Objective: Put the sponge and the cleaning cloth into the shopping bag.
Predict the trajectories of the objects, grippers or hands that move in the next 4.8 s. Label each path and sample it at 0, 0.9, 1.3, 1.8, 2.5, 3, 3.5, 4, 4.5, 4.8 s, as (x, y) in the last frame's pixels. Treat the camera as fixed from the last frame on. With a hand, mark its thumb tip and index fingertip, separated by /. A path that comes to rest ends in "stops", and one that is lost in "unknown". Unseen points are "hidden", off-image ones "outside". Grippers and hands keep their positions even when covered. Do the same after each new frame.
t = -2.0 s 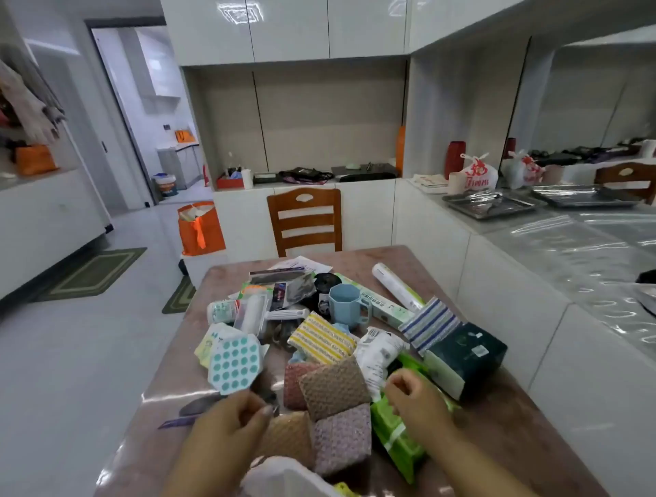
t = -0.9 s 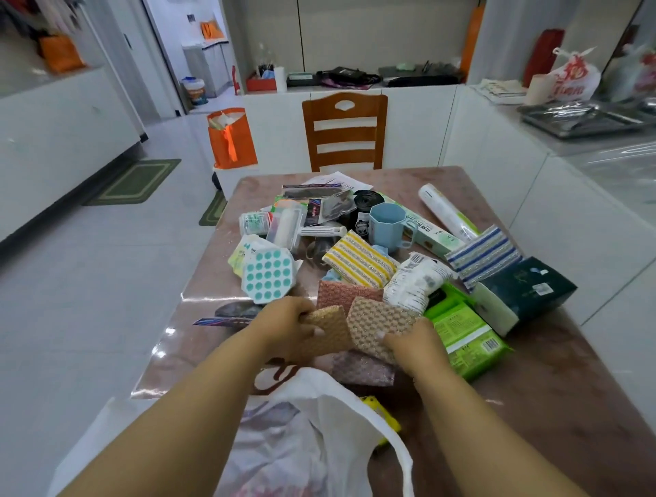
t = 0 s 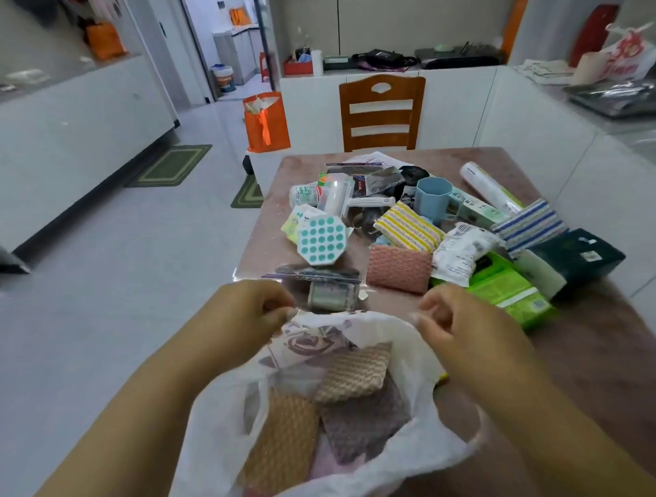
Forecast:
yellow tape measure: (441, 378) (441, 378) (441, 378) (441, 378) (408, 370) (335, 345) stops
brown roll with yellow end: hidden hidden (329, 326) (315, 320) (297, 394) (299, 382) stops
pale green wrapped cylinder: (332, 296) (332, 296) (332, 296) (332, 296) (332, 296) (332, 296) (336, 297) (357, 272) (303, 361) (271, 369)
packaged black eye mask: (313, 274) (313, 274) (313, 274) (313, 274) (313, 274) (313, 274) (313, 274) (327, 248) (307, 283) (307, 283)
left hand: (294, 310)/(298, 314) (319, 309)/(303, 312) (326, 311)/(312, 315) (326, 306)/(311, 307) (322, 382)/(315, 356) (317, 285)/(312, 293) (329, 263)/(325, 280) (319, 223)/(333, 277) (251, 317)/(238, 333) (242, 297)/(248, 327)
right hand: (406, 318)/(415, 313) (412, 330)/(414, 332) (384, 323)/(413, 326) (401, 302)/(406, 298) (431, 406)/(414, 358) (379, 285)/(384, 286) (332, 265)/(347, 282) (357, 267)/(362, 251) (287, 371)/(306, 340) (273, 374)/(298, 352)

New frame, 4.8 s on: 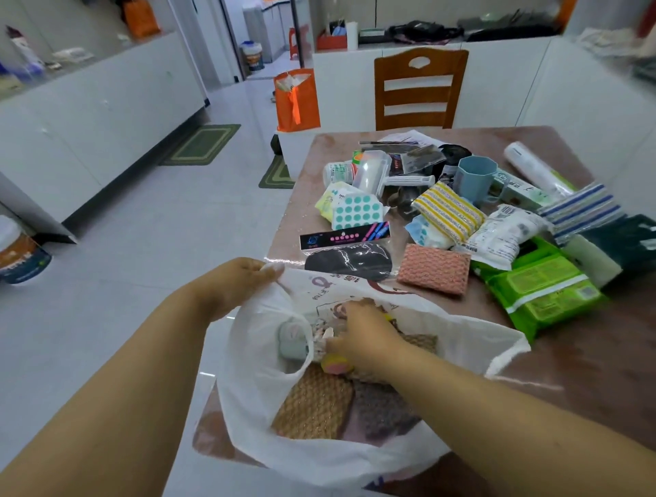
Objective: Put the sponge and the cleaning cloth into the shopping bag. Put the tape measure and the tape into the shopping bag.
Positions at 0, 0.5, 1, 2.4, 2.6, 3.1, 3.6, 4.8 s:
packaged black eye mask: (347, 256) (354, 254) (348, 251) (446, 251) (451, 250) (454, 238) (471, 327) (351, 380)
pink woven sponge: (434, 270) (428, 265) (446, 213) (453, 196) (456, 196) (446, 185) (416, 257) (332, 318)
yellow striped cleaning cloth: (448, 212) (448, 212) (435, 186) (442, 233) (448, 232) (443, 221) (386, 224) (340, 285)
blue striped cleaning cloth: (580, 212) (580, 212) (580, 212) (608, 195) (559, 224) (478, 174) (465, 234) (371, 324)
white plastic shopping bag: (346, 379) (388, 333) stops
left hand: (285, 266)/(290, 296) (358, 243)/(343, 234) (354, 239)/(348, 238) (452, 204)/(450, 209) (454, 204)/(453, 210) (442, 181)/(450, 191) (370, 220)/(364, 237) (346, 191)/(339, 209)
right hand: (314, 341)/(336, 323) (418, 258)/(424, 245) (432, 203)/(454, 194) (550, 197)/(560, 186) (570, 203)/(559, 197) (484, 151)/(484, 161) (456, 222)/(435, 217) (402, 218)/(418, 243)

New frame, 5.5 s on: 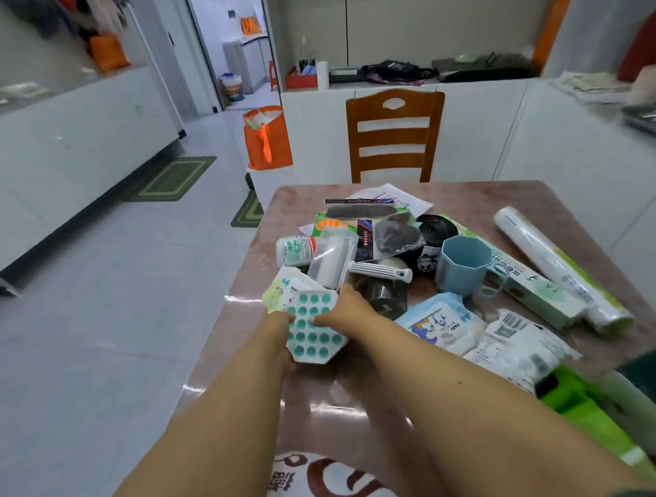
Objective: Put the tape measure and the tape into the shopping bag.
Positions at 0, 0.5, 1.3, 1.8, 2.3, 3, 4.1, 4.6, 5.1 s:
white pack with teal dots: (316, 327) (314, 299) (329, 305) (330, 314) (318, 279) (331, 279) hidden hidden hidden
packaged black eye mask: (392, 235) (393, 234) (347, 204) (320, 271) (314, 254) (326, 254) (262, 260) (268, 251) hidden
packaged black eye mask: (360, 208) (360, 208) (360, 208) (360, 208) (346, 205) (365, 142) (314, 263) (322, 256) (299, 284)
green and white disposable glove pack: (340, 224) (340, 224) (340, 224) (340, 224) (340, 224) (340, 224) (362, 210) (348, 190) (342, 248)
left hand: (299, 320)/(310, 319) (307, 287)/(312, 282) (303, 275)/(332, 288) (316, 276)/(322, 267) (310, 247)/(314, 241) (312, 238)/(321, 242) (306, 271)/(313, 264) (313, 268)/(318, 262) (290, 230)/(326, 240)
right hand: (306, 323)/(333, 297) (346, 237)/(357, 261) (391, 212)/(389, 216) (362, 214)/(366, 239) (351, 192)/(356, 204) (378, 123)/(379, 118) (346, 203)/(347, 236) (357, 183)/(357, 188) (362, 215)/(365, 221)

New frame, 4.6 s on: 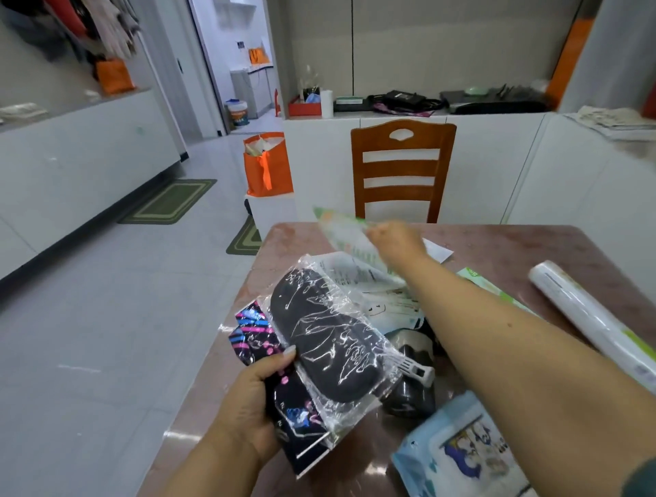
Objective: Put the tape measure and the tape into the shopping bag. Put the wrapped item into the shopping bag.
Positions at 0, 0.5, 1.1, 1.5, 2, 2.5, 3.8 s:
packaged black eye mask: (322, 338) (282, 419) hidden hidden hidden hidden hidden
green and white disposable glove pack: (357, 242) (352, 358) hidden hidden hidden hidden hidden
left hand: (308, 361)/(316, 346) (276, 321)/(328, 336) outside unknown
right hand: (368, 232)/(366, 237) (379, 294)/(384, 301) outside unknown

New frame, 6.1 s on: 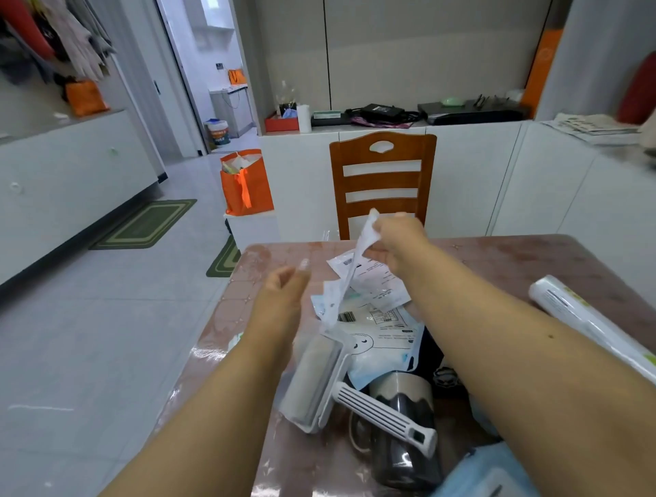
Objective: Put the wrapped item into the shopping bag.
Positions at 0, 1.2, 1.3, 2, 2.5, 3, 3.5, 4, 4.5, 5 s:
flat white printed packet: (352, 266) (280, 313) (273, 309) (309, 364) (311, 369) (312, 354) (216, 481) outside hidden hidden
flat white printed packet: (373, 279) (328, 278) (294, 298) (301, 316) (305, 317) (307, 293) (101, 379) hidden hidden hidden
flat blue-edged white pouch: (377, 333) (377, 333) (377, 333) (367, 313) (372, 312) (394, 168) (344, 393) outside outside outside
left hand: (307, 265)/(303, 269) (253, 295)/(280, 293) (242, 283)/(285, 286) (290, 335)/(294, 303) (295, 333)/(296, 308) (296, 307)/(304, 283) (260, 454)/(277, 407) unknown
right hand: (375, 228)/(374, 222) (316, 216)/(301, 241) (280, 259)/(267, 292) (384, 304)/(385, 301) (376, 312)/(391, 305) (436, 122)/(432, 114) (338, 338)/(371, 338) unknown

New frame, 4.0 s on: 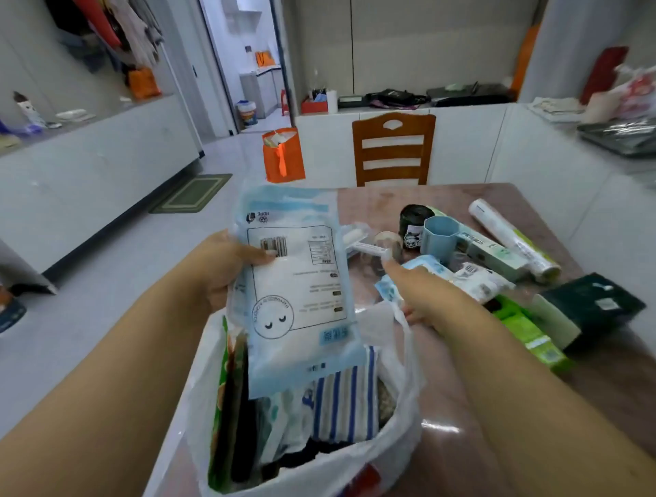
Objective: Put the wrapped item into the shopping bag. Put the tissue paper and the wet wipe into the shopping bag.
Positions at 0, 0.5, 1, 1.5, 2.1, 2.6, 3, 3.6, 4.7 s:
flat white printed packet: (293, 286) (254, 385) hidden hidden hidden hidden hidden hidden hidden
flat blue-edged white pouch: (297, 289) (314, 357) (349, 395) (349, 395) (349, 395) (349, 395) (349, 395) (349, 395) hidden
light blue wet wipe pack: (418, 273) (418, 273) (418, 273) (418, 273) (414, 289) (408, 282) (386, 250) (305, 234) (246, 380)
white tissue pack with barcode: (479, 282) (479, 282) (479, 282) (479, 282) (455, 305) (465, 280) (427, 242) (369, 226) (302, 379)
white plastic shopping bag: (308, 420) (322, 411) (339, 395) (339, 395) (339, 395) (339, 395) (339, 395) (339, 395) (319, 409)
left hand: (273, 263)/(282, 249) (306, 368)/(322, 352) (316, 274)/(324, 273) (361, 234)/(360, 242) (407, 281)/(400, 292) (407, 270)/(407, 276) (392, 237)/(399, 238) (239, 269)/(223, 293) (155, 256)/(207, 286)
right hand: (381, 251)/(392, 284) (443, 213)/(392, 243) (426, 199)/(396, 243) (459, 236)/(470, 252) (459, 276)/(503, 275) (459, 244)/(471, 242) (441, 199)/(440, 210) (348, 189)/(330, 186) (290, 336)/(291, 338)

